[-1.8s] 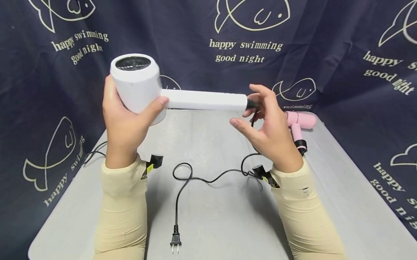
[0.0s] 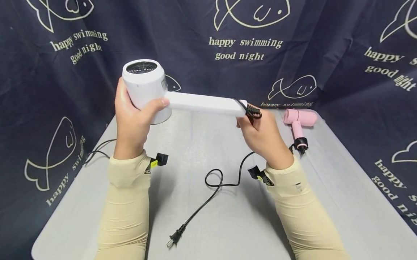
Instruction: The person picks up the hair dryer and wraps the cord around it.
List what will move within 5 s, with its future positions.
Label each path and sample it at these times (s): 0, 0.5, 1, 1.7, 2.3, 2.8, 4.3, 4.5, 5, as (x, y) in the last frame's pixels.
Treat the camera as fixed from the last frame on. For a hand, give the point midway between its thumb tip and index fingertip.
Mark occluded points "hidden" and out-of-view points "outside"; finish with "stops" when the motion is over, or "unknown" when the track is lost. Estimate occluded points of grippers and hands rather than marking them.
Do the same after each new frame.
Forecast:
white hair dryer with black cord: (156, 94) (139, 85) (134, 86) (167, 102) (166, 107) (147, 92) (166, 103) (165, 103) (163, 99)
left hand: (159, 85) (135, 75) (132, 75) (165, 90) (166, 94) (147, 81) (166, 92) (166, 94) (164, 88)
right hand: (241, 115) (232, 128) (237, 125) (269, 96) (264, 99) (233, 123) (250, 119) (249, 121) (242, 119)

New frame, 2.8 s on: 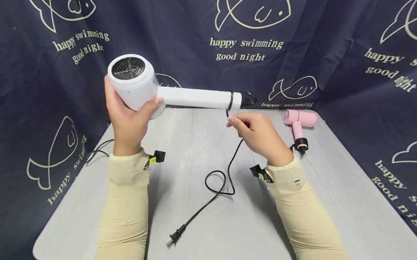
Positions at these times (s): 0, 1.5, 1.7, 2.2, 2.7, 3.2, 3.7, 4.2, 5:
white hair dryer with black cord: (149, 92) (167, 103) (166, 103) (164, 99) (156, 89) (137, 84) (131, 85) (148, 88) (168, 99)
left hand: (148, 80) (167, 92) (167, 93) (166, 88) (158, 82) (135, 76) (127, 74) (146, 78) (168, 89)
right hand: (233, 122) (251, 119) (249, 121) (243, 119) (227, 124) (217, 135) (230, 136) (241, 121) (266, 101)

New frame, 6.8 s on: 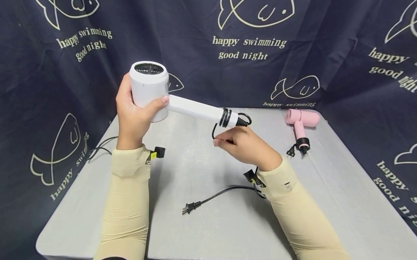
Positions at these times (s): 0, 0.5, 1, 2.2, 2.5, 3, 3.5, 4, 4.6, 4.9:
white hair dryer with black cord: (160, 93) (156, 90) (158, 90) (171, 98) (177, 103) (177, 106) (175, 104) (168, 97) (155, 89) (152, 86)
left hand: (161, 83) (156, 79) (157, 80) (172, 88) (179, 93) (181, 94) (177, 93) (170, 88) (156, 80) (152, 77)
right hand: (219, 144) (225, 152) (222, 152) (231, 135) (242, 124) (253, 112) (249, 111) (238, 119) (222, 132) (221, 139)

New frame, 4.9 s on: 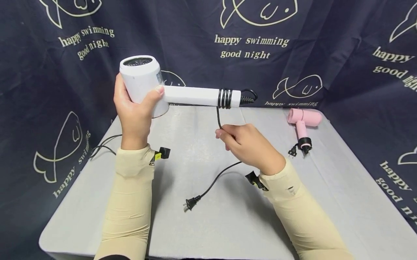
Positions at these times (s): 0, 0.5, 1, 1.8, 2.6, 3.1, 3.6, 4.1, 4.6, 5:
white hair dryer with black cord: (154, 85) (150, 83) (163, 87) (183, 103) (183, 103) (176, 97) (167, 89) (161, 86) (156, 83) (161, 86)
left hand: (153, 76) (149, 73) (161, 76) (185, 92) (184, 92) (176, 86) (164, 80) (159, 76) (154, 74) (160, 76)
right hand: (222, 138) (221, 159) (230, 155) (256, 121) (255, 110) (240, 124) (226, 128) (219, 135) (217, 140) (222, 137)

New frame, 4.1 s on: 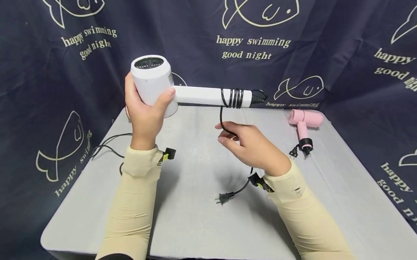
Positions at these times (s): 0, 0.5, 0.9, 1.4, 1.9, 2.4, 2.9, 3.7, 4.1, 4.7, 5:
white hair dryer with black cord: (164, 86) (159, 83) (164, 86) (172, 92) (181, 100) (184, 105) (184, 108) (161, 88) (144, 81) (149, 83) (156, 84)
left hand: (161, 75) (157, 74) (163, 76) (172, 80) (183, 88) (186, 92) (186, 95) (160, 79) (142, 73) (142, 72) (151, 75)
right hand: (221, 135) (219, 140) (224, 137) (236, 132) (242, 129) (242, 130) (242, 131) (220, 140) (211, 154) (229, 150) (236, 150)

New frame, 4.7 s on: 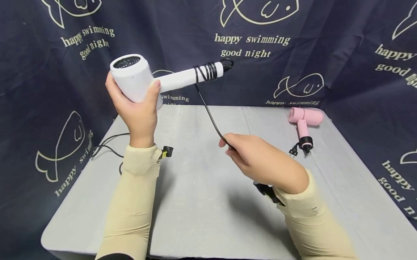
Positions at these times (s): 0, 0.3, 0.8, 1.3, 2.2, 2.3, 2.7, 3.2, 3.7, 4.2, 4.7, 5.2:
white hair dryer with black cord: (146, 82) (152, 84) (184, 98) (192, 110) (172, 93) (171, 92) (169, 89) (177, 92) (197, 108) (200, 113) (198, 111) (197, 105)
left hand: (139, 72) (148, 74) (184, 87) (197, 99) (171, 80) (169, 80) (167, 77) (176, 80) (201, 96) (203, 100) (200, 100) (198, 95)
right hand: (227, 149) (234, 149) (264, 119) (282, 99) (246, 118) (239, 123) (223, 138) (225, 142) (240, 135) (250, 125) (247, 129) (242, 133)

